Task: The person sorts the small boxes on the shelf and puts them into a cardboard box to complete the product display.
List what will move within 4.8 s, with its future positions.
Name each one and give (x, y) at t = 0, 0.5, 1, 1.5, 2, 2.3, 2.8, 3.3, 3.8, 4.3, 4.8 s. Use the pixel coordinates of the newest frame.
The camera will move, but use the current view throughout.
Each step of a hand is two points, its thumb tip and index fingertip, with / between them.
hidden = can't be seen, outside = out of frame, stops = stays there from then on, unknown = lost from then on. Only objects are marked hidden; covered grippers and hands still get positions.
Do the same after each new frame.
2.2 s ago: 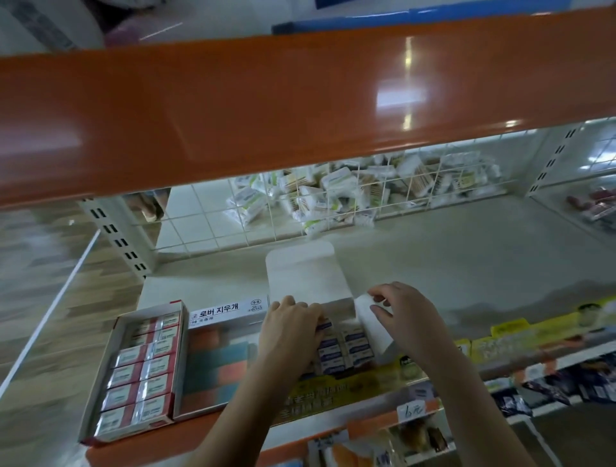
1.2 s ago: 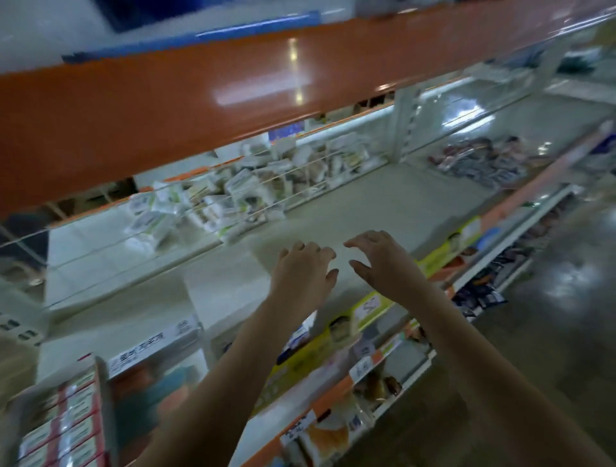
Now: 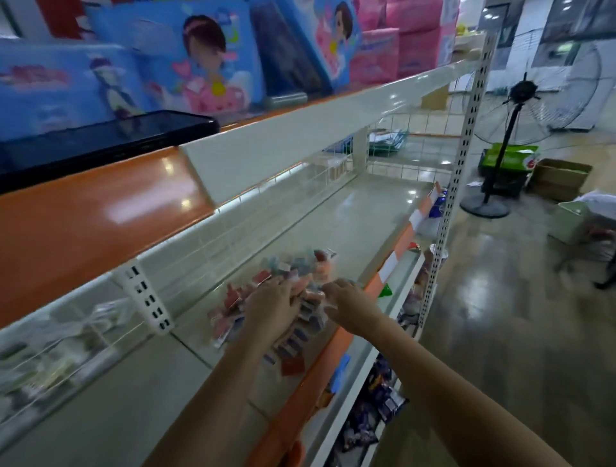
orange eraser: (300, 286) (297, 286) (301, 291) (259, 327) outside hidden hidden hidden hidden hidden hidden
orange eraser: hidden hidden (325, 295) (286, 309) outside hidden hidden hidden hidden hidden hidden
left hand: (300, 293)/(294, 270) (304, 280)/(288, 280) (301, 292)/(287, 278) (257, 339)/(251, 326) outside unknown
right hand: (324, 303)/(321, 284) (315, 293)/(314, 288) (327, 294)/(319, 288) (292, 305)/(286, 312) outside unknown

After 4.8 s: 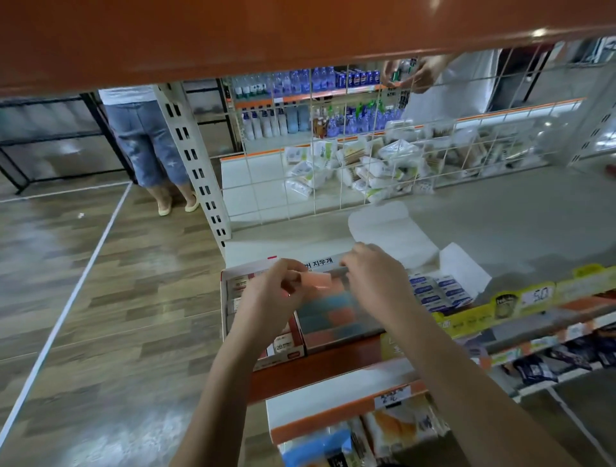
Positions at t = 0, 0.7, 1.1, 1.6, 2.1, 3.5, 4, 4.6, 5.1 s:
orange eraser: (316, 280) (349, 297) (367, 306) hidden hidden hidden hidden hidden hidden
left hand: (310, 287)/(307, 270) (372, 304)/(363, 290) (361, 306)/(357, 299) (377, 315)/(362, 308) (378, 316)/(370, 309) outside outside outside outside
right hand: (352, 269)/(345, 267) (380, 287)/(394, 296) (385, 291)/(391, 293) (382, 291)/(392, 289) (385, 290)/(398, 284) outside outside outside outside

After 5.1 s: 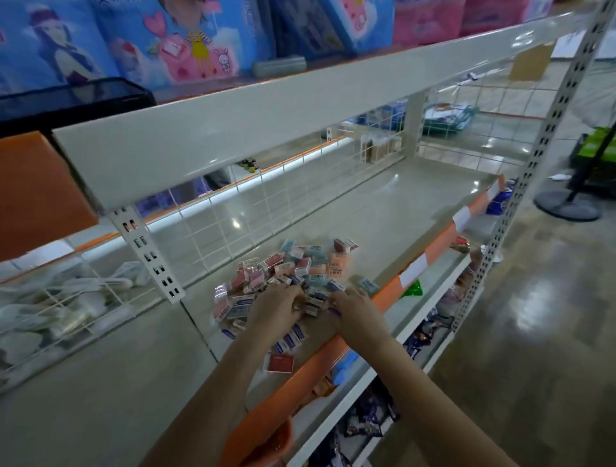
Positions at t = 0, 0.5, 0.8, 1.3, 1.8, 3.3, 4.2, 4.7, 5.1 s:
small blue and white eraser box: hidden (256, 330) (88, 466) hidden hidden outside outside hidden hidden
small blue and white eraser box: hidden (283, 316) (135, 432) hidden hidden outside outside outside hidden
left hand: (304, 305)/(303, 292) (246, 331)/(251, 326) outside unknown
right hand: (337, 303)/(330, 296) (288, 322)/(273, 309) (143, 436)/(118, 432) unknown

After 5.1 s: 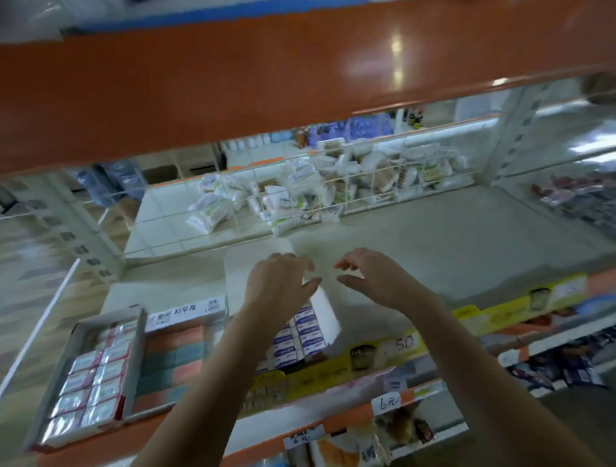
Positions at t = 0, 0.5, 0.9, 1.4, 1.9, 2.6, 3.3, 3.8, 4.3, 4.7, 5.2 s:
small blue and white eraser box: hidden hidden hidden hidden (606, 228) (531, 245) (324, 368) (246, 326) (237, 308) (226, 312) (227, 313)
small blue and white eraser box: hidden hidden hidden hidden outside (565, 238) (359, 339) (275, 313) (264, 315) (252, 319) (247, 325)
left hand: (322, 270)/(315, 258) (502, 275)/(492, 253) outside/(608, 240) (603, 229)/(607, 216) (600, 225)/(601, 217) (524, 253)/(530, 241) (320, 385)/(311, 365) (239, 332)/(233, 320) (231, 313)/(227, 300) (222, 314)/(218, 304) (222, 316)/(220, 304)
right hand: (334, 275)/(332, 263) (503, 273)/(505, 243) outside outside outside (568, 244)/(559, 232) (370, 346)/(351, 330) (284, 312)/(268, 304) (266, 309)/(252, 304) (250, 310)/(247, 304) (250, 318)/(248, 315)

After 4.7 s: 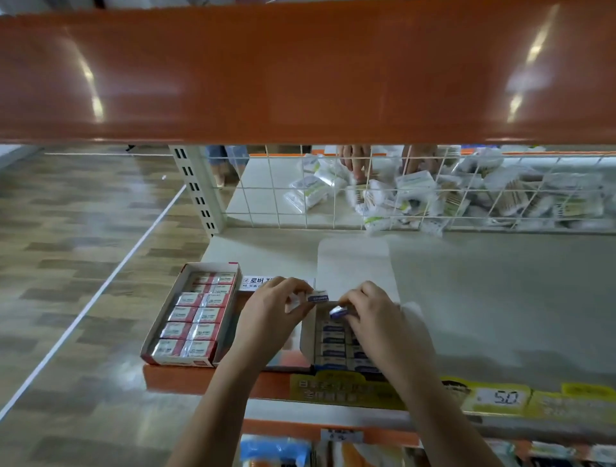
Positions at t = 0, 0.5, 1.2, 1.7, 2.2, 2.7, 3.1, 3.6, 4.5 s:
small blue and white eraser box: (318, 298) (317, 299) (352, 300) (369, 310) (368, 309) (368, 309) hidden hidden hidden
left hand: (314, 299)/(311, 287) (312, 300)/(312, 288) (353, 300)/(350, 290) (370, 304)/(366, 296) (366, 311)/(373, 301) (376, 310)/(374, 297) (378, 310)/(385, 297) (372, 308)/(385, 301) (367, 312)/(382, 305)
right hand: (340, 303)/(336, 296) (336, 310)/(333, 306) (400, 292)/(396, 283) (410, 304)/(405, 293) (407, 302)/(403, 290) (409, 302)/(405, 291) (412, 304)/(406, 294) stops

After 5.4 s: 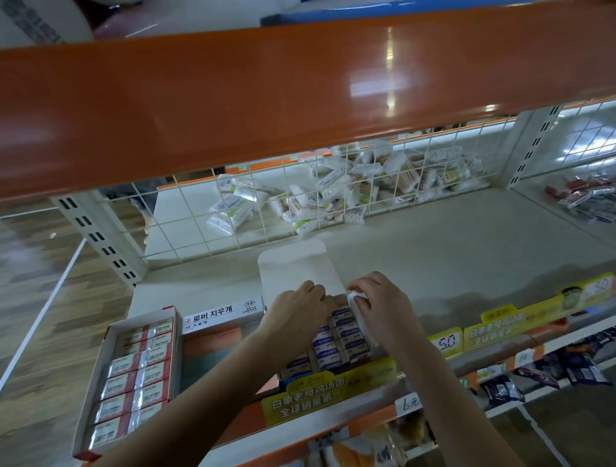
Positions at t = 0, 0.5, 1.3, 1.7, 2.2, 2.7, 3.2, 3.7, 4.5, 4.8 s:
left hand: (323, 307)/(331, 295) (321, 302)/(323, 294) (322, 302)/(325, 299) (313, 305)/(321, 306) (315, 281)/(318, 279) (469, 270)/(461, 254) outside outside (614, 235)/outside outside
right hand: (354, 290)/(347, 284) (355, 293)/(352, 278) (356, 293)/(352, 277) (358, 293)/(354, 278) (346, 284)/(342, 271) (467, 275)/(463, 259) outside outside outside outside

